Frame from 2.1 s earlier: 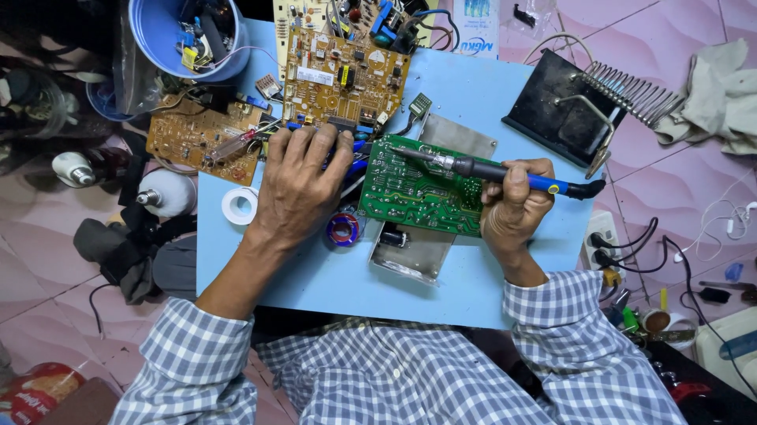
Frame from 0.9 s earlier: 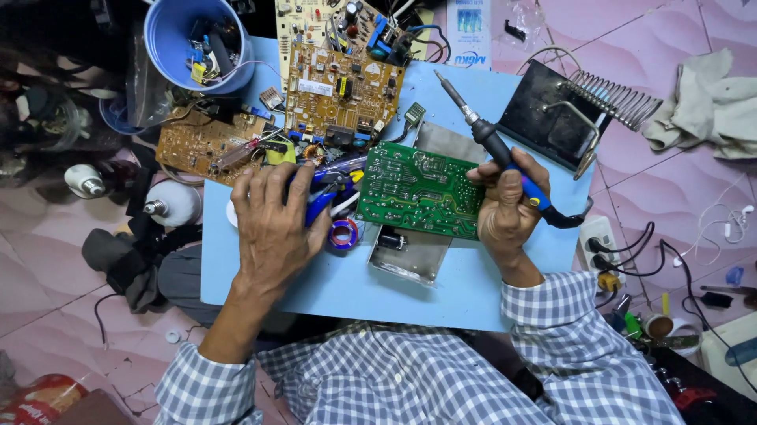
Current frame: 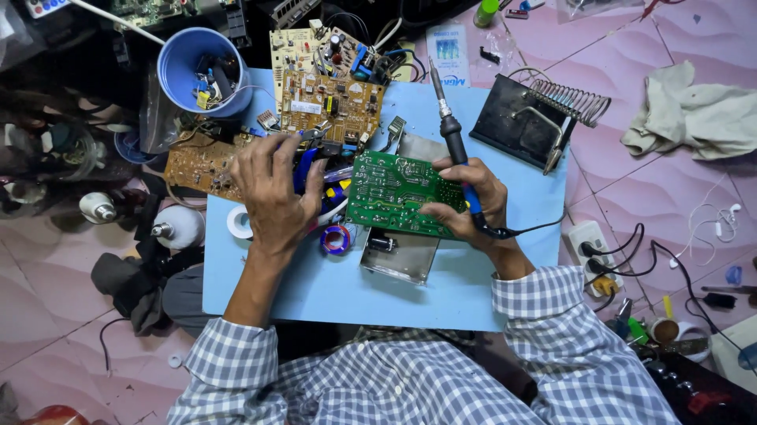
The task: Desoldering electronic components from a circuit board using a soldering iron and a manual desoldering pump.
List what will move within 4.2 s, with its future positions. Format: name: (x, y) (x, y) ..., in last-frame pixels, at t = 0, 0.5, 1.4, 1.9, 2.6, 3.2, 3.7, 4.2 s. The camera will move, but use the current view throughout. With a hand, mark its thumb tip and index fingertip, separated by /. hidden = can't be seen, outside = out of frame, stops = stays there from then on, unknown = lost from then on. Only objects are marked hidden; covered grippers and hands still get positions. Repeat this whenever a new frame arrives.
green circuit board: (410, 196) (414, 196) (412, 183) (411, 177) (405, 183) stops
blue and black soldering iron: (457, 149) (435, 156) (432, 148) (427, 142) (421, 147) stops
blue-handled wire cutters: (302, 163) (287, 156) stops
left hand: (322, 162)/(299, 137) (359, 189)/(350, 201) (364, 156)/(364, 166) (364, 158)/(364, 175) (365, 162)/(380, 150) (365, 164)/(380, 164) (365, 166)/(376, 143) (365, 161)/(365, 138)
right hand: (422, 208)/(444, 175) (408, 239)/(424, 185) (405, 223)/(417, 178) (400, 216)/(409, 173) (397, 222)/(406, 179) stops

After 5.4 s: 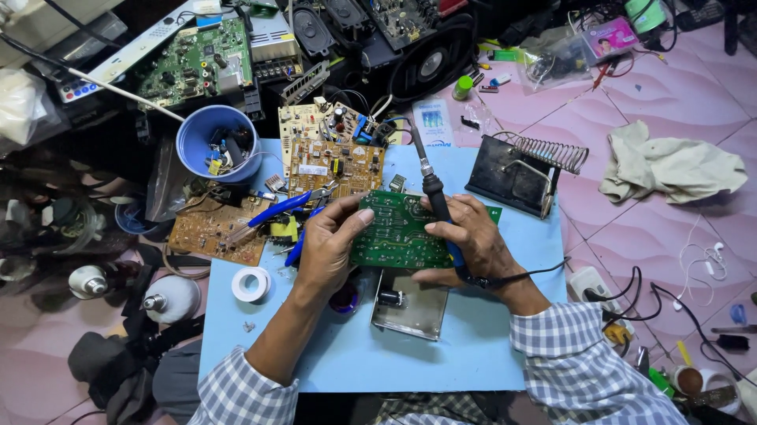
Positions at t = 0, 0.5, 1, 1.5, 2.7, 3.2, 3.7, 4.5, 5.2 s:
green circuit board: (416, 233) (424, 224) (421, 229) (409, 225) (417, 238) (414, 247) (423, 261) (437, 264) (441, 259)
blue and black soldering iron: (438, 201) (498, 192) (501, 201) (480, 212) (466, 192) (458, 198) (472, 207) (498, 218) (497, 220)
left hand: (373, 211)/(371, 191) (391, 240)/(391, 225) (384, 235)/(391, 232) (370, 247)/(382, 237) (371, 213)/(373, 201) (381, 223)/(382, 200) (412, 285)/(409, 235) (455, 348)/(451, 302) (436, 327)/(438, 283)
right hand: (411, 275)/(426, 228) (446, 222)/(476, 222) (456, 230)/(484, 237) (448, 246)/(469, 247) (427, 250)/(454, 214) (419, 276)/(448, 221) (418, 293)/(453, 242) (464, 281)/(481, 266) (465, 275)/(471, 260)

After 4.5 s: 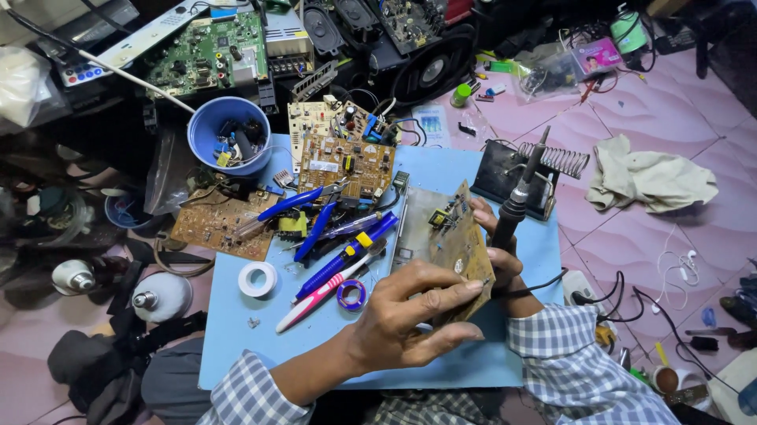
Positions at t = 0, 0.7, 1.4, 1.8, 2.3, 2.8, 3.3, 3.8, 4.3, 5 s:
green circuit board: (455, 254) (457, 251) (435, 243) (434, 239) (428, 239) (428, 249) (424, 252) stops
blue and black soldering iron: (512, 213) (507, 216) (483, 207) (482, 204) (469, 202) (472, 211) stops
left hand: (477, 332)/(475, 288) (459, 313)/(463, 270) (386, 228)/(398, 204) (383, 220)/(393, 202) (375, 216)/(384, 203) (380, 219)/(390, 208) (388, 220)/(395, 207) (387, 224)/(395, 209) (386, 225)/(391, 210) (375, 225)/(382, 214)
right hand: (477, 273)/(496, 257) (474, 269)/(482, 253) (436, 282)/(471, 242) (436, 282)/(469, 239) (432, 289)/(459, 232) (493, 237)/(488, 210) (505, 234)/(490, 213) (505, 235)/(491, 211) (510, 234)/(491, 212) (522, 233)/(489, 213)

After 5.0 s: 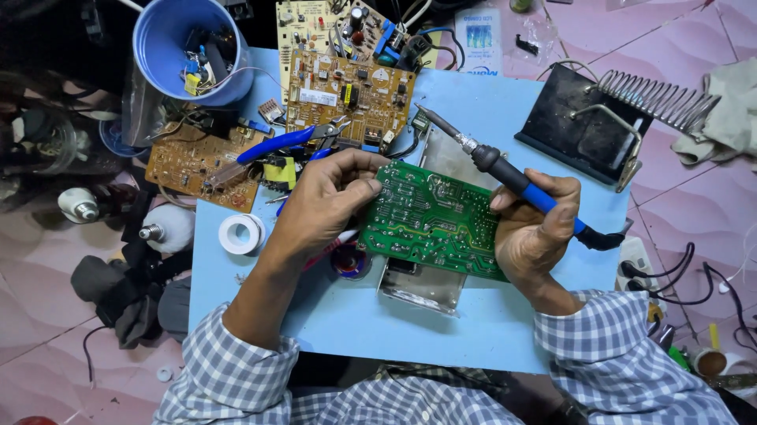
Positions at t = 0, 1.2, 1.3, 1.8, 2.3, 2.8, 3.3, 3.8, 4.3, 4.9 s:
blue and black soldering iron: (507, 175) (511, 191) (512, 190) (504, 201) stops
left hand: (378, 185)/(389, 169) (375, 194)/(389, 181) (374, 192)/(388, 179) (375, 191)/(389, 178) (376, 195)/(387, 181) (373, 192)/(385, 180) (372, 194)/(384, 181) (372, 195)/(383, 182) (369, 190)/(379, 180) (257, 220)/(268, 204)
right hand: (579, 209)/(535, 174) (570, 199)/(536, 181) (543, 197)/(534, 184) (529, 198)/(530, 201) (526, 195)/(531, 201) (519, 201)/(530, 205) (517, 201)/(529, 204) (513, 199)/(523, 203) stops

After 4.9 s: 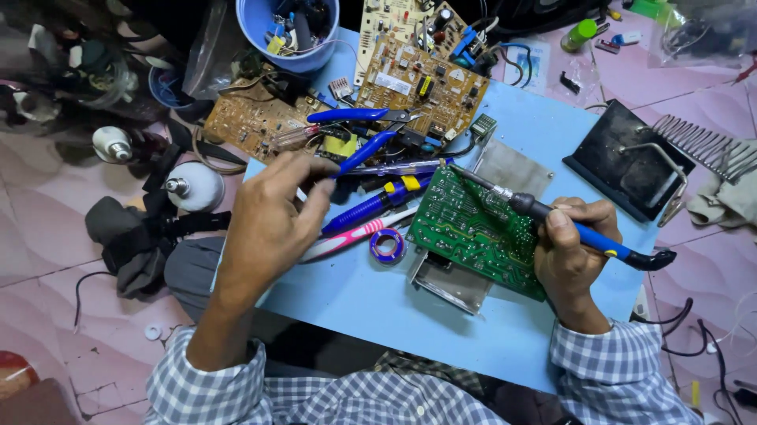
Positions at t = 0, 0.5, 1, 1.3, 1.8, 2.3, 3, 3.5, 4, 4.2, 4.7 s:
blue and yellow desoldering pump: (381, 202) (394, 197) (370, 144) (369, 50) (350, 75) (343, 79) (348, 85) (351, 102) (356, 101) (361, 93) (360, 94)
left hand: (326, 182)/(339, 168) (376, 218)/(363, 206) (347, 188)/(340, 141) (403, 72)/(393, 30) (367, 87)/(370, 71) (370, 91)/(366, 76) (380, 101)/(373, 81) (286, 97)/(380, 122) (376, 113)/(389, 120) (396, 120)/(391, 101) (389, 107)/(385, 87)

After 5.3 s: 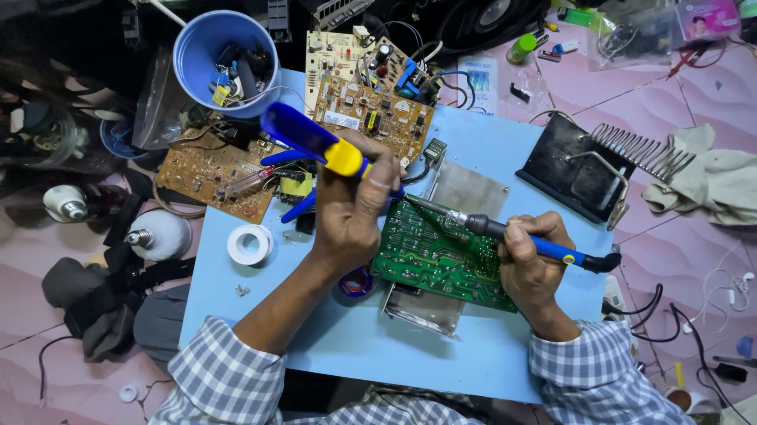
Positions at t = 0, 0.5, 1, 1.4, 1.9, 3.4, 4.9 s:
blue and yellow desoldering pump: (339, 156) (423, 209) (299, 162) (302, 173) (300, 174) (376, 171) (372, 176)
left hand: (384, 163)/(378, 151) (451, 216)/(438, 195) (341, 187)/(346, 156) (238, 213)/(343, 183) (319, 183)/(338, 180) (390, 200)/(382, 175) (385, 210)/(379, 190)

